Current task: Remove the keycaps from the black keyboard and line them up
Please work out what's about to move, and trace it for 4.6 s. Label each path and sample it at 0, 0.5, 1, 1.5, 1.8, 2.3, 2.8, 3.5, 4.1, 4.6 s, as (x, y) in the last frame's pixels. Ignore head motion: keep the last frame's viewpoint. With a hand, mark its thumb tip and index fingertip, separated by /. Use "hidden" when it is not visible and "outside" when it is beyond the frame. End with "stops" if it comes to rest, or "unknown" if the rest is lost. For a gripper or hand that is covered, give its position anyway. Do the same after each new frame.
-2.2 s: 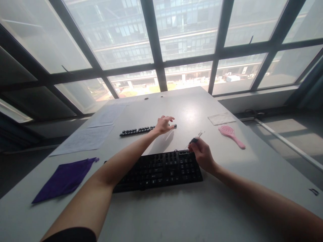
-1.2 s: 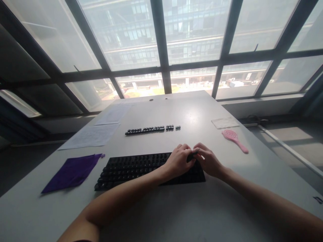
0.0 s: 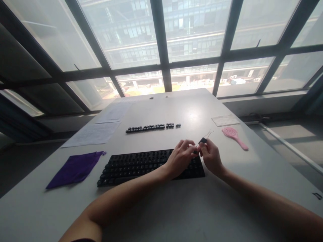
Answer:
keycap puller: (204, 140) (207, 139) (206, 139) (205, 139) (207, 138) (202, 142) (197, 149) (205, 141) (208, 137) (208, 138)
black keycap: (196, 149) (183, 127) stops
black keycap: hidden hidden hidden hidden hidden hidden hidden (196, 149) (199, 150) (186, 126)
left hand: (196, 155)/(199, 152) (185, 129)/(185, 128) (184, 126)/(185, 126) (182, 125)/(183, 123) (182, 126)/(183, 121) (191, 148)/(194, 146) (196, 156)/(197, 151) (200, 152)/(198, 150) (199, 152)/(202, 151) (187, 128)/(187, 127)
right hand: (200, 143)/(200, 148) (203, 140)/(202, 146) (202, 141)/(202, 146) (201, 141)/(201, 147) (203, 141)/(202, 147) (201, 144)/(200, 149) (198, 150)/(197, 154) (202, 144)/(201, 147) (205, 139)/(205, 145) (204, 139)/(204, 145)

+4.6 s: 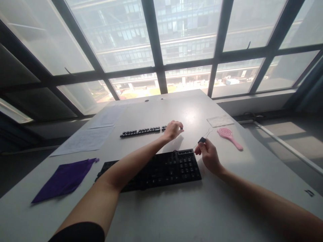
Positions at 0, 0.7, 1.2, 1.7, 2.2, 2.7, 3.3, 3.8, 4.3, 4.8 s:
keycap puller: (203, 140) (201, 140) (200, 141) (201, 140) (177, 154) (186, 148) (131, 153) stops
black keyboard: (151, 170) (151, 170) (151, 170) (151, 170) (148, 173) (160, 172) (176, 168) stops
black keycap: hidden hidden hidden hidden hidden hidden hidden hidden (101, 156) (113, 142)
left hand: (183, 130)/(183, 129) (182, 127)/(182, 124) (182, 128)/(182, 125) (162, 126)/(163, 124) (101, 170)/(106, 168) (109, 184)/(112, 178) (119, 178)/(122, 178) (118, 177)/(122, 176) (114, 153)/(115, 152) (122, 142)/(121, 141)
right hand: (199, 141)/(199, 148) (198, 143)/(198, 148) (196, 144)/(197, 149) (197, 144)/(196, 148) (173, 159)/(172, 162) (182, 153)/(181, 155) (128, 156)/(128, 163) (130, 157)/(130, 164) stops

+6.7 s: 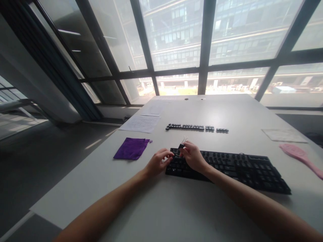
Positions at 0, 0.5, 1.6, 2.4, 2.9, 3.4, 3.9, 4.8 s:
keycap puller: (181, 146) (176, 149) (179, 151) (184, 142) (186, 141) (185, 140) (188, 140) (179, 151)
black keycap: hidden hidden hidden (180, 150) (171, 134) (170, 128) stops
left hand: (172, 159)/(174, 158) (173, 155)/(172, 158) (178, 157)/(177, 158) (179, 158)/(182, 154) (172, 133)/(172, 133) (171, 130)/(171, 129) (171, 127)/(171, 127) (180, 160)/(180, 159)
right hand: (180, 148)/(181, 152) (177, 152)/(177, 156) (178, 153)/(178, 157) (182, 145)/(182, 150) (183, 143)/(183, 148) (182, 144)/(182, 148) (185, 143)/(184, 146) (181, 157)/(178, 159)

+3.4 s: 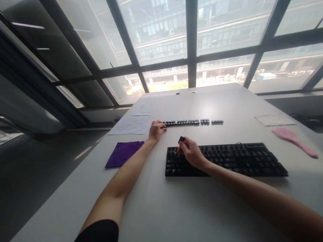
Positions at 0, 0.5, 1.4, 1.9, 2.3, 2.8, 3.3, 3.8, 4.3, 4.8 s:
keycap puller: (182, 138) (184, 138) (177, 150) (181, 147) (181, 147) (184, 140) stops
black keycap: hidden hidden hidden hidden hidden (179, 149) (180, 150) (172, 130) (168, 127) (167, 127)
left hand: (166, 129)/(166, 128) (165, 126)/(166, 126) (179, 159)/(179, 158) (181, 156)/(178, 157) (181, 156)/(180, 156) (181, 153)/(180, 147) (184, 153)/(184, 150) (173, 132)/(173, 131) (170, 128)/(170, 127) (169, 128)/(169, 126)
right hand: (179, 142)/(179, 147) (182, 141)/(182, 145) (179, 157)/(176, 160) (182, 151)/(185, 155) (183, 150)/(185, 154) (183, 143)/(184, 147) stops

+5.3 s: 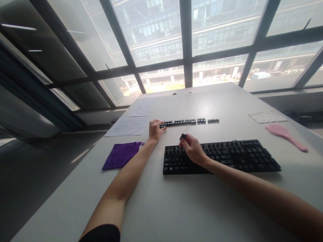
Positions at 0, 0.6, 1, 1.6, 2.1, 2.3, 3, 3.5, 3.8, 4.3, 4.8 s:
keycap puller: (183, 136) (184, 137) (179, 144) (178, 147) (180, 145) (179, 148) (183, 139) stops
black keycap: hidden hidden hidden hidden hidden hidden (179, 149) (180, 148) (176, 142) (171, 132) (169, 127)
left hand: (165, 128)/(164, 124) (173, 143)/(176, 143) (175, 154)/(180, 154) (182, 157)/(181, 154) (183, 154)/(180, 154) (182, 153)/(181, 154) (182, 153)/(180, 148) (182, 151)/(182, 149) (178, 143)/(177, 141) (172, 132)/(172, 131) (169, 128)/(170, 128)
right hand: (181, 139)/(182, 144) (183, 142)/(184, 146) (181, 147)/(183, 151) (180, 149)/(182, 153) (182, 148)/(184, 152) (182, 150)/(183, 155) (183, 143)/(184, 146) stops

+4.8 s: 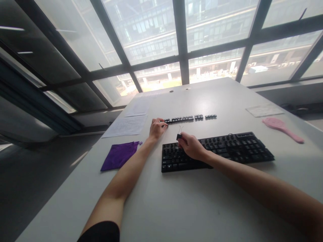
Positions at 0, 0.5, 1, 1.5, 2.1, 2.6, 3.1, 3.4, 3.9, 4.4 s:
keycap puller: (179, 136) (179, 136) (181, 134) (183, 134) (181, 145) (183, 143) (186, 139) (187, 137) (188, 134) (189, 132)
black keycap: hidden hidden hidden hidden hidden hidden hidden (181, 145) (183, 145) (169, 135)
left hand: (166, 126)/(168, 126) (165, 126)/(166, 124) (165, 126)/(165, 122) (172, 129)/(175, 128) (176, 151)/(182, 152) (185, 154)/(184, 151) (184, 150)/(184, 150) (185, 148)/(184, 145) (186, 150)/(188, 147) (172, 135)/(170, 135)
right hand: (179, 140)/(181, 143) (179, 140)/(180, 143) (180, 137)/(181, 140) (182, 137)/(183, 140) (183, 148)/(182, 150) (183, 146)/(186, 150) (187, 143)/(188, 147) (187, 141)/(187, 145) (186, 138)/(189, 142) (187, 135)/(189, 139)

